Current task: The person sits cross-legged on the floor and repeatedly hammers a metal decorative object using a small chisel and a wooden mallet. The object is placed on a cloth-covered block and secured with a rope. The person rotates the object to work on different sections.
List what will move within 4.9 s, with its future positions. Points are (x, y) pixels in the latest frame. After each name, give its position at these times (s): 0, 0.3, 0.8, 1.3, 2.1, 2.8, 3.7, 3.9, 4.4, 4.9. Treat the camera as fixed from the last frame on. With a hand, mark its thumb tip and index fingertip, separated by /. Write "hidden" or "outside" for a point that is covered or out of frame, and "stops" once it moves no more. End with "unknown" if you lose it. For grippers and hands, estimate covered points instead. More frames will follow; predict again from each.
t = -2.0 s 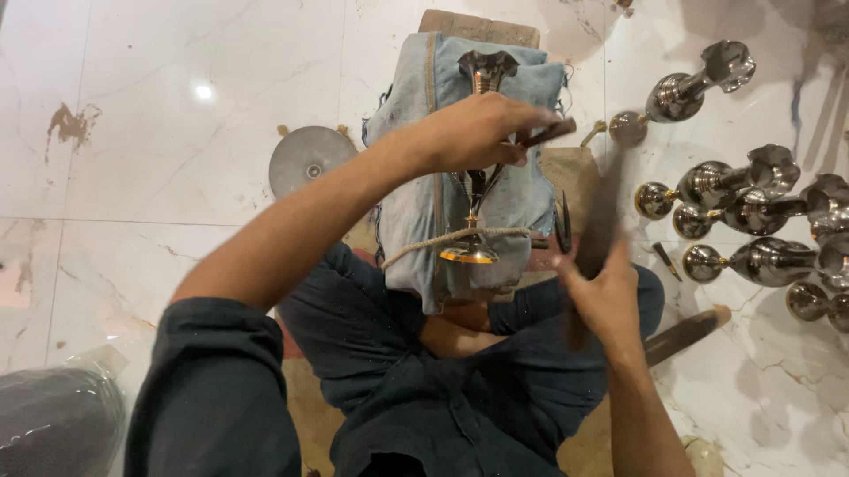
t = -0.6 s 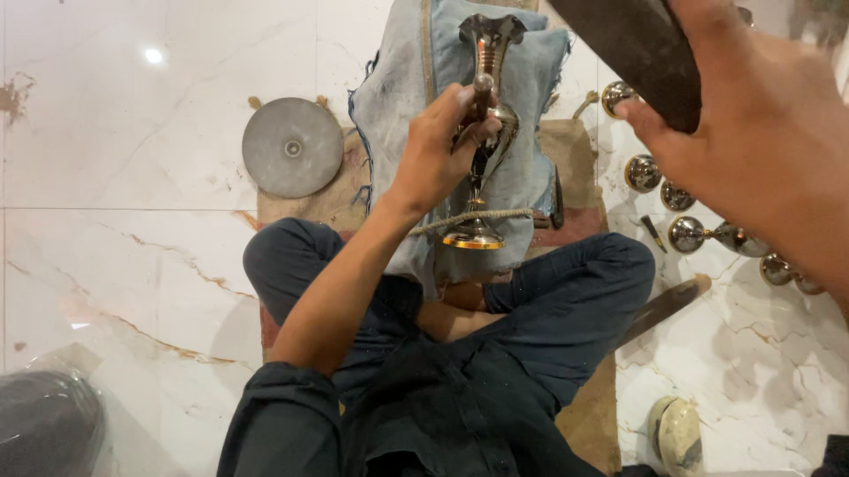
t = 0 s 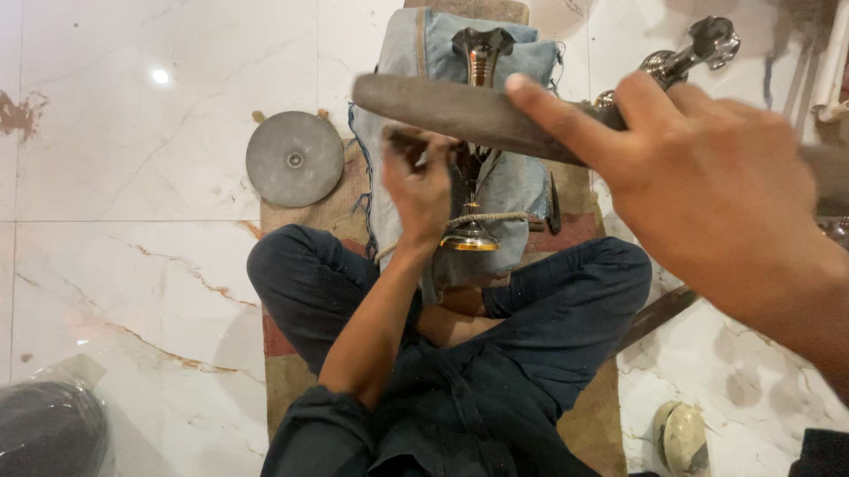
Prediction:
long dark wooden mallet stick: (610, 135) (557, 197) (574, 190) (637, 147) (645, 120) (686, 202) (556, 223) (540, 219) (606, 191) (650, 170)
small chisel: (418, 143) (427, 178) (410, 151) (423, 135) (448, 122) (523, 149) (421, 138) (512, 91) (538, 119) (537, 114)
left hand: (444, 134)/(429, 128) (453, 171)/(433, 163) (438, 151)/(417, 141) (455, 130)/(431, 124) (474, 129)/(465, 112) (509, 163)/(534, 145) (459, 147)/(440, 123) (511, 120)/(526, 69) (512, 136)/(546, 108) (515, 137)/(549, 105)
right hand: (627, 146)/(534, 89) (515, 239)/(537, 214) (537, 243)/(582, 188) (650, 164)/(581, 111) (647, 144)/(581, 58) (580, 246)/(624, 218) (511, 261)/(551, 215) (529, 257)/(559, 210) (587, 213)/(651, 163) (613, 211)/(655, 146)

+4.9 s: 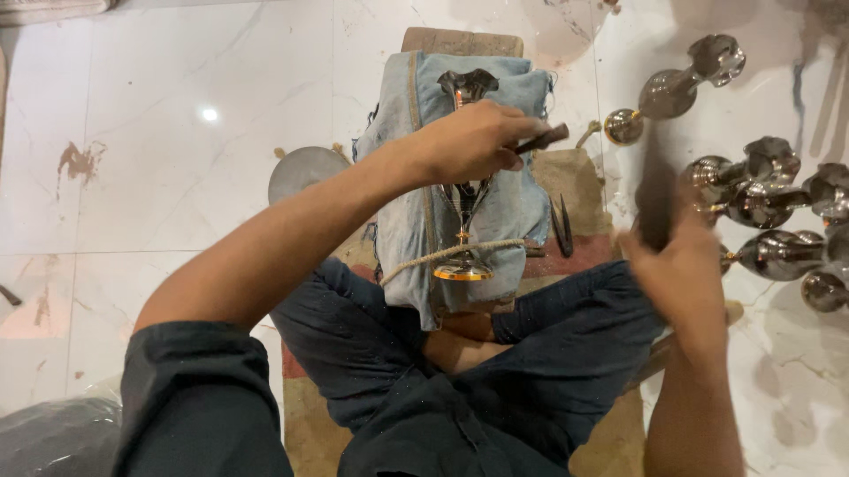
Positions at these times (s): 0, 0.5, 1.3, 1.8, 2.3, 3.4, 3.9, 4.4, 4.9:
long dark wooden mallet stick: (657, 192) (556, 248) (652, 90) (644, 164) (710, 225) (630, 100) (504, 78) (652, 150) (706, 219)
small chisel: (536, 140) (536, 134) (482, 123) (528, 131) (543, 152) (491, 118) (449, 138) (517, 135) (457, 104)
left hand: (515, 164)/(547, 131) (515, 158)/(551, 120) (501, 145)/(492, 102) (516, 156)/(537, 112) (529, 169)/(564, 136) (505, 140)/(499, 109) (476, 143)/(458, 132) (517, 161)/(528, 121) (482, 123)/(485, 90)
right hand: (621, 234)/(660, 168) (550, 287)/(596, 232) (672, 158)/(636, 59) (655, 210)/(703, 124) (627, 268)/(710, 229) (658, 130)/(640, 23) (546, 102)/(469, 32) (682, 186)/(694, 93) (626, 263)/(704, 223)

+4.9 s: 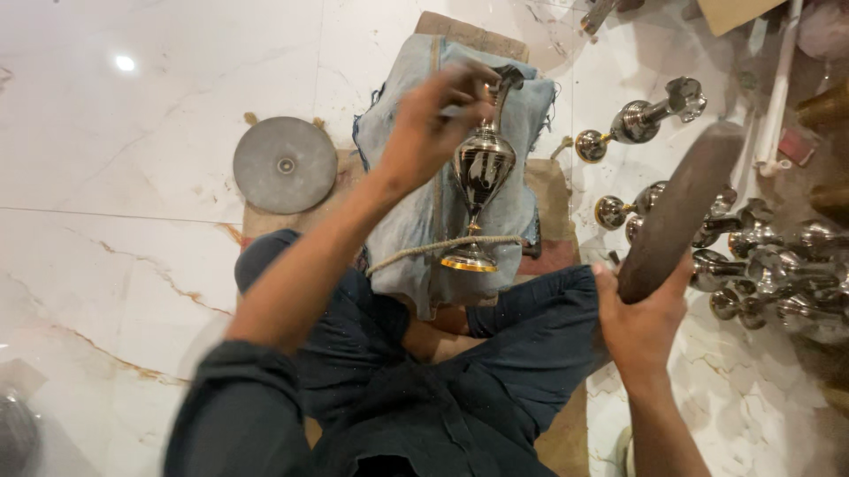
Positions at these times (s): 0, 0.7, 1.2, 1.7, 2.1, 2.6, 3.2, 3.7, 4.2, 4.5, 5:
long dark wooden mallet stick: (670, 232) (552, 254) (622, 199) (701, 149) (616, 75) (615, 114) (705, 223) (617, 194) (651, 114) (603, 129) (613, 162)
small chisel: (467, 95) (436, 172) (518, 130) (516, 132) (465, 124) (471, 132) (536, 170) (518, 128) (488, 130) (458, 137) (428, 183)
left hand: (489, 118)/(497, 86) (469, 183)/(454, 162) (500, 158)/(537, 116) (511, 157)/(533, 116) (489, 144)/(482, 115) (490, 148)/(480, 127) (520, 185)/(557, 156) (518, 154)/(533, 107) (502, 154)/(505, 119) (478, 152)/(469, 126) (451, 169)/(434, 154)
right hand: (598, 266)/(667, 235) (512, 278)/(539, 244) (586, 235)/(647, 192) (632, 196)/(697, 139) (646, 144)/(610, 51) (633, 130)/(575, 46) (611, 253)/(676, 213) (613, 234)/(640, 180) (630, 163)/(680, 58) (643, 143)/(565, 77) (561, 212)/(446, 115)

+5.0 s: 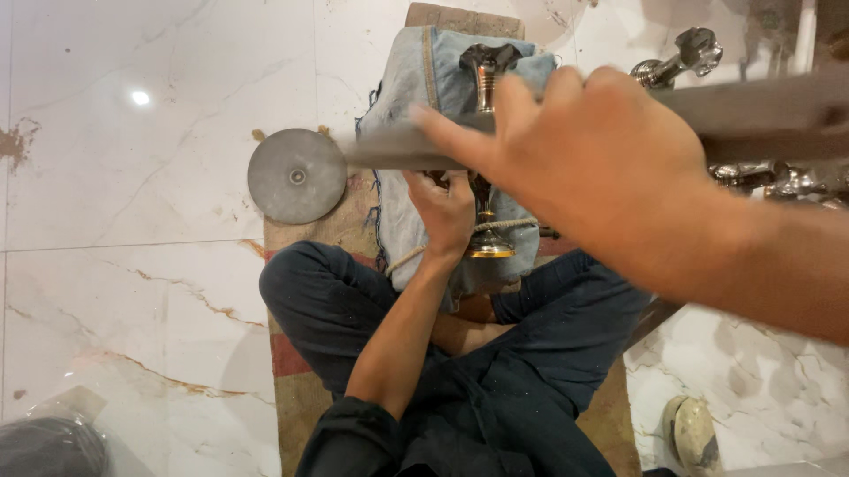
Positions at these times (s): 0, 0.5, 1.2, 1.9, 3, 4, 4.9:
long dark wooden mallet stick: (624, 133) (607, 117) (640, 122) (628, 227) (605, 112) (632, 260) (652, 215)
small chisel: (438, 176) (450, 173) (490, 132) (546, 167) (458, 147) (532, 166) (442, 120)
left hand: (459, 160)/(440, 147) (474, 152)/(454, 137) (507, 150)/(502, 120) (534, 174)/(572, 155) (488, 147)/(470, 133) (512, 183)/(554, 160) (483, 131)/(465, 93)
right hand: (575, 191)/(445, 108) (572, 122)/(443, 93) (707, 163)/(636, 83) (632, 255)/(662, 209) (620, 116)/(530, 56) (580, 281)/(614, 251) (598, 269)/(640, 227)

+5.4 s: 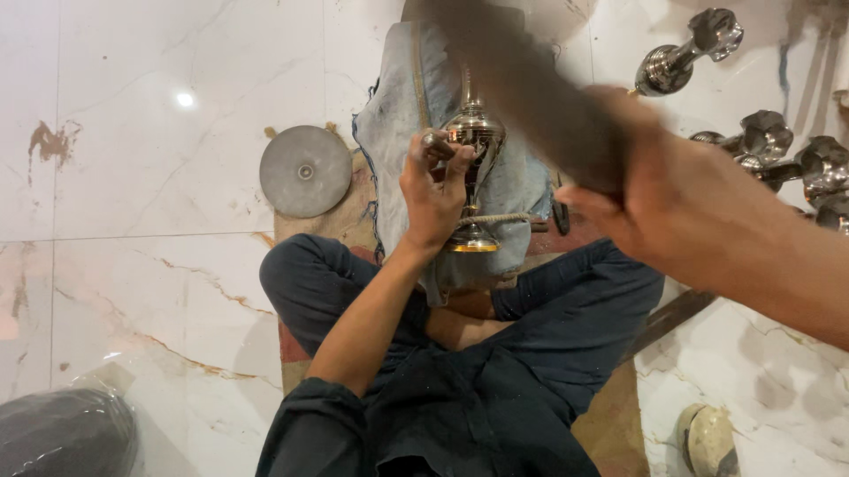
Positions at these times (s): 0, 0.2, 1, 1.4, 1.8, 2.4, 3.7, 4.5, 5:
long dark wooden mallet stick: (550, 113) (531, 140) (585, 250) (616, 247) (621, 180) (629, 161) (540, 245) (577, 201) (722, 172)
small chisel: (439, 150) (451, 151) (514, 133) (522, 154) (425, 126) (436, 187) (406, 176) (532, 132) (531, 146)
left hand: (466, 153)/(447, 136) (475, 155)/(468, 141) (506, 156)/(529, 116) (505, 170)/(537, 142) (464, 138)/(441, 100) (459, 165)/(449, 151) (426, 172)/(407, 158) (514, 156)/(543, 125) (515, 167)/(547, 133)
right hand: (581, 204)/(589, 106) (584, 224)/(587, 134) (552, 282)/(582, 241) (574, 258)/(604, 223) (584, 248)/(635, 164) (609, 156)/(543, 133) (492, 273)/(525, 233) (575, 234)/(597, 172) (619, 205)/(677, 169)

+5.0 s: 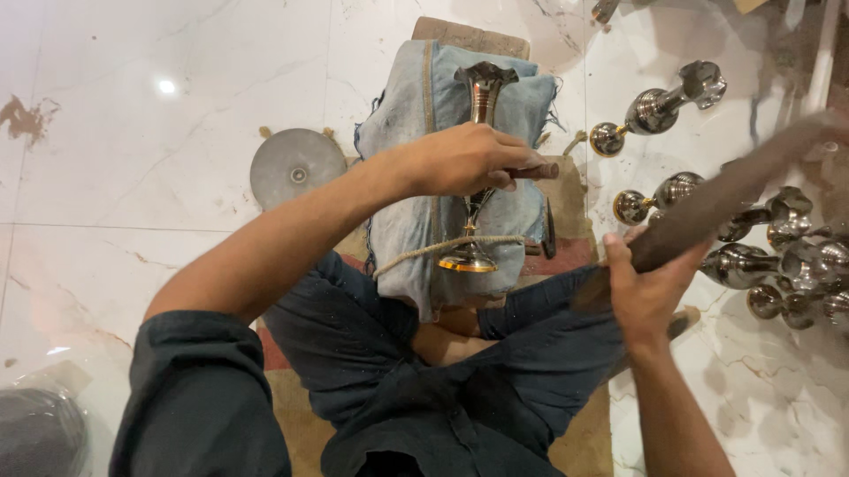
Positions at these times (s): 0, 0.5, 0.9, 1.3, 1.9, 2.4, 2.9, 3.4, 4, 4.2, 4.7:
long dark wooden mallet stick: (703, 212) (615, 174) (663, 187) (573, 163) (660, 195) (693, 222) (542, 233) (645, 197) (635, 167) (650, 170) (599, 159)
small chisel: (528, 171) (476, 159) (448, 162) (436, 186) (464, 161) (513, 172) (526, 153) (517, 145) (444, 159) (435, 159) (441, 188)
left hand: (511, 190)/(544, 161) (492, 174)/(489, 150) (474, 165)/(451, 151) (461, 171)/(446, 158) (484, 168)/(482, 147) (497, 190)/(523, 168) (506, 172)/(550, 138) (505, 169)/(528, 140) (466, 157)/(450, 145) (462, 160)/(439, 152) (457, 170)/(445, 156)
right hand: (606, 234)/(663, 206) (652, 221)/(618, 136) (649, 195)/(588, 119) (552, 167)/(476, 99) (627, 198)/(609, 119) (591, 246)/(640, 216) (545, 263)/(572, 216) (618, 210)/(685, 157) (634, 170)/(542, 114) (643, 179)/(568, 115) (582, 149)/(494, 119)

